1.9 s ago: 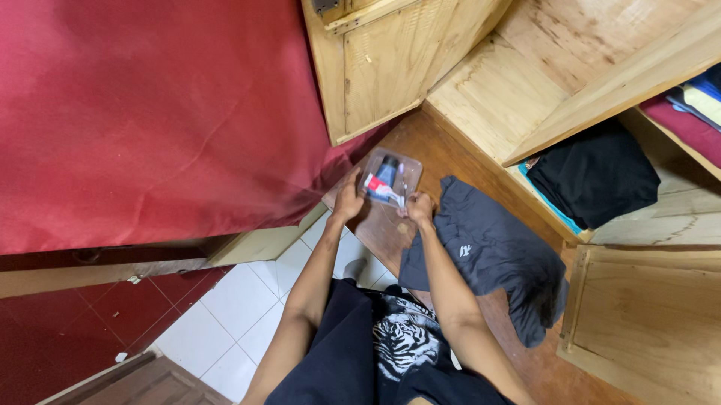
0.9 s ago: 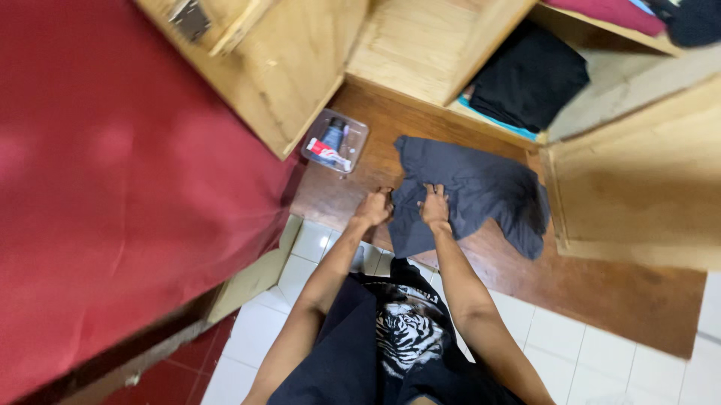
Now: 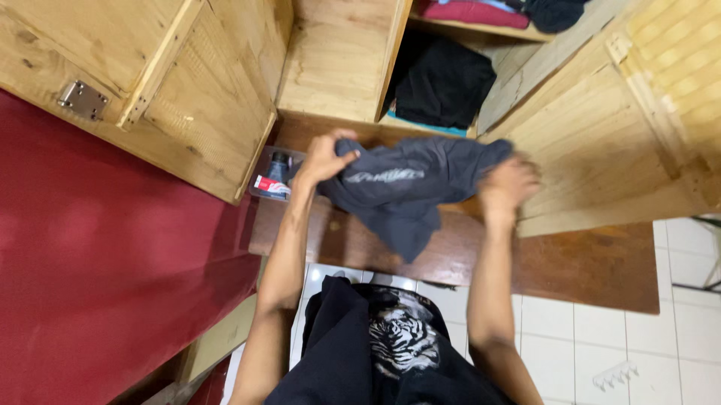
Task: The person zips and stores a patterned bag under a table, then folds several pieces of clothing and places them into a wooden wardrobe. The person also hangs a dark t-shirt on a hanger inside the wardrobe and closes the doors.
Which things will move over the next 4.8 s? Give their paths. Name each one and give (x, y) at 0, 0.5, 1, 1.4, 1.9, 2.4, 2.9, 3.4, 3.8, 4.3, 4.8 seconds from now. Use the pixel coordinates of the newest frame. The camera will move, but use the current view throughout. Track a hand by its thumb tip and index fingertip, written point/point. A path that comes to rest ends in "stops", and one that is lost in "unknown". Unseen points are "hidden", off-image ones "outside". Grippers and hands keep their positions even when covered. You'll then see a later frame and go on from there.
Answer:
dark gray t-shirt: (406, 186) (363, 191) (325, 137) (312, 52) (315, 15) outside outside outside (358, 111) (362, 154) (366, 166)
pink wire hanger: hidden hidden hidden outside outside outside outside outside outside (400, 122) (406, 137)
left hand: (355, 154)/(353, 137) (348, 158)/(337, 151) (342, 51)/(344, 37) outside outside outside outside outside (381, 41)/(406, 32) (367, 112)/(383, 71) (388, 135)/(404, 124)
right hand: (488, 175)/(522, 158) (379, 167)/(382, 161) (342, 71)/(337, 24) outside outside outside outside outside (491, 58)/(477, 46) (461, 154)/(451, 150) (417, 132)/(415, 125)

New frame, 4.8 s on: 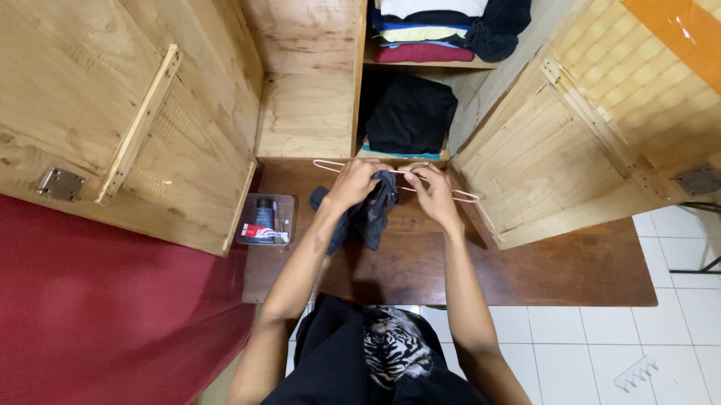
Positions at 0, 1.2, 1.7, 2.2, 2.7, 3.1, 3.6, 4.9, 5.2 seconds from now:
dark gray t-shirt: (363, 214) (347, 205) (349, 207) (349, 204) (344, 202) (344, 203) (344, 204) (341, 198) (339, 199)
pink wire hanger: (397, 180) (443, 170) (437, 170) (430, 166) (427, 171) (430, 168) (422, 168) (425, 168) (415, 169)
left hand: (379, 180)/(392, 167) (345, 167)/(345, 158) (347, 165)/(355, 155) (348, 156)/(350, 149) (339, 150)/(343, 142) (337, 156)/(346, 147) (343, 158)/(352, 145) (336, 147)/(340, 130) (340, 150)/(343, 132)
right hand: (406, 174)/(403, 168) (472, 152)/(466, 158) (468, 151)/(461, 157) (461, 149)/(453, 155) (448, 157)/(442, 162) (454, 154)/(447, 157) (439, 153)/(433, 157) (449, 151)/(444, 155) (436, 152)/(431, 155)

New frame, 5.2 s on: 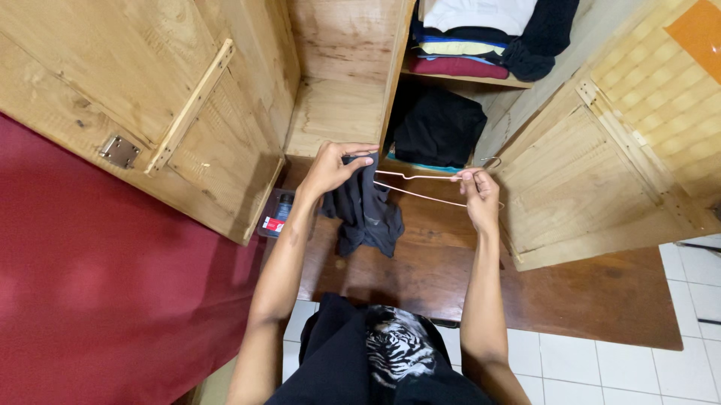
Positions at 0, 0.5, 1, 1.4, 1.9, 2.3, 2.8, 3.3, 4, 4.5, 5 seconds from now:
left hand: (370, 161)/(375, 144) (367, 156)/(365, 148) (366, 157)/(365, 151) (361, 157)/(366, 146) (358, 159)/(360, 156) (364, 160)/(368, 157) (361, 160)/(365, 156) (369, 161)/(364, 152) (368, 163)/(364, 157) (385, 166)/(382, 163) (366, 166)/(364, 158)
right hand: (464, 172)/(459, 175) (465, 168)/(457, 172) (459, 174)/(454, 179) (467, 169)/(462, 172) (469, 173)/(463, 176) (459, 174)/(453, 177) (460, 172)/(454, 174) (457, 169)/(451, 171) (461, 168)/(455, 170) (453, 169)/(448, 170) (480, 168)/(473, 169)

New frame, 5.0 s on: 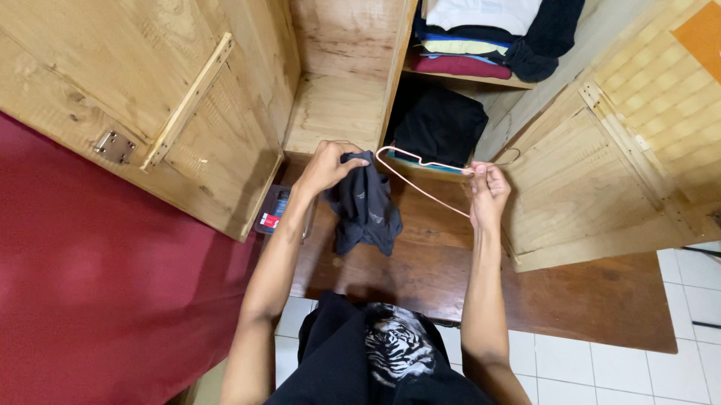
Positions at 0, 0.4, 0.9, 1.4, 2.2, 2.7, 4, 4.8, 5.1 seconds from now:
dark gray t-shirt: (364, 205) (360, 204) (364, 208) (367, 215) (369, 219) (372, 211) (371, 211) (378, 215) (378, 208)
pink wire hanger: (445, 181) (444, 184) (438, 186) (433, 188) (434, 193) (454, 191) (433, 203) (431, 207) (439, 191)
left hand: (365, 162)/(363, 153) (357, 163)/(358, 153) (364, 165)/(369, 159) (371, 174)/(375, 159) (390, 175)/(392, 171) (391, 173)/(382, 144) (380, 148)/(375, 143) (399, 168)/(396, 164) (397, 162)/(400, 152)
right hand: (479, 164)/(472, 165) (474, 170)/(466, 171) (461, 171)/(456, 171) (451, 171)/(444, 172) (441, 181)/(436, 181) (481, 176)/(473, 176) (443, 190)/(440, 184) (436, 187)/(434, 187) (460, 172)/(453, 173)

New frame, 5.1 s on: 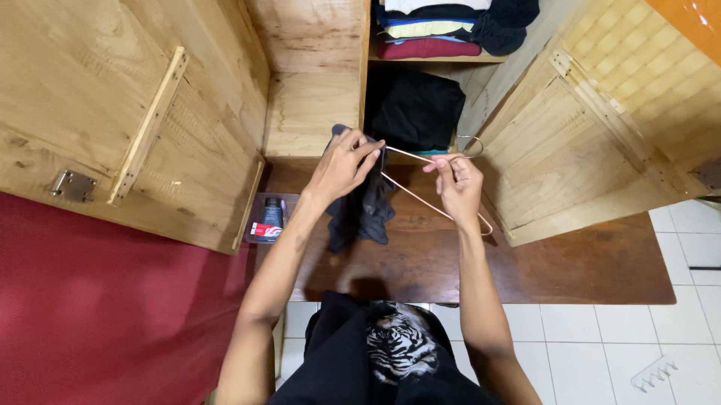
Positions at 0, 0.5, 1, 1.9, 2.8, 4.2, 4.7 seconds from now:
dark gray t-shirt: (362, 202) (360, 198) (348, 204) (362, 191) (420, 206) (414, 206) (406, 209)
pink wire hanger: (421, 179) (414, 157) (409, 153) (359, 152) (438, 162) (445, 178) (428, 169)
left hand: (375, 153)/(378, 143) (366, 146)/(368, 140) (365, 144)/(361, 139) (312, 144)/(307, 143) (381, 147)/(382, 145) (363, 153)/(363, 150) (375, 166)/(371, 162)
right hand: (440, 157)/(434, 159) (408, 173)/(433, 170) (349, 189)/(351, 183) (429, 163)/(434, 159) (489, 174)/(492, 169) (486, 185)/(486, 182) (471, 175)/(468, 175)

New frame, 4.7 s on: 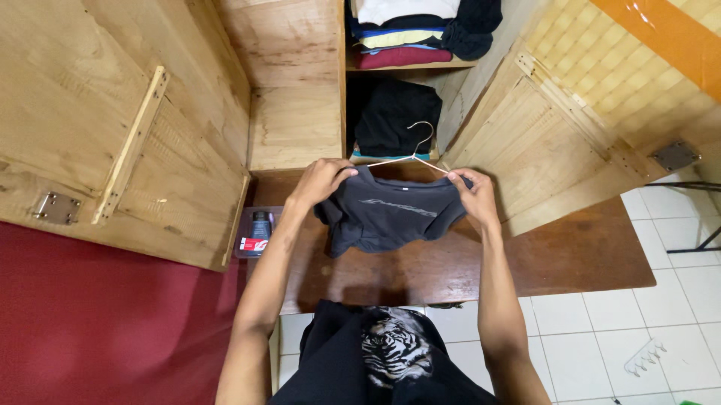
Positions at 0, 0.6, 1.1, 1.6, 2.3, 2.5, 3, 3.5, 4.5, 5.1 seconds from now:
dark gray t-shirt: (390, 211) (379, 208) (373, 196) (356, 189) (356, 185) (353, 188) (350, 158) (328, 66) outside outside
pink wire hanger: (408, 171) (382, 171) (377, 147) (356, 144) (355, 138) (349, 136) (349, 37) outside outside outside
left hand: (357, 171)/(353, 167) (339, 163)/(334, 160) (315, 136)/(310, 124) (343, 129)/(344, 125) (341, 126)/(342, 122) (334, 117)/(337, 113) (352, 43)/outside outside outside outside
right hand: (449, 175)/(447, 176) (435, 178)/(436, 173) (427, 159)/(425, 157) (403, 146)/(401, 140) (400, 137)/(403, 132) (400, 149)/(401, 150) (386, 79)/(370, 76) outside outside outside

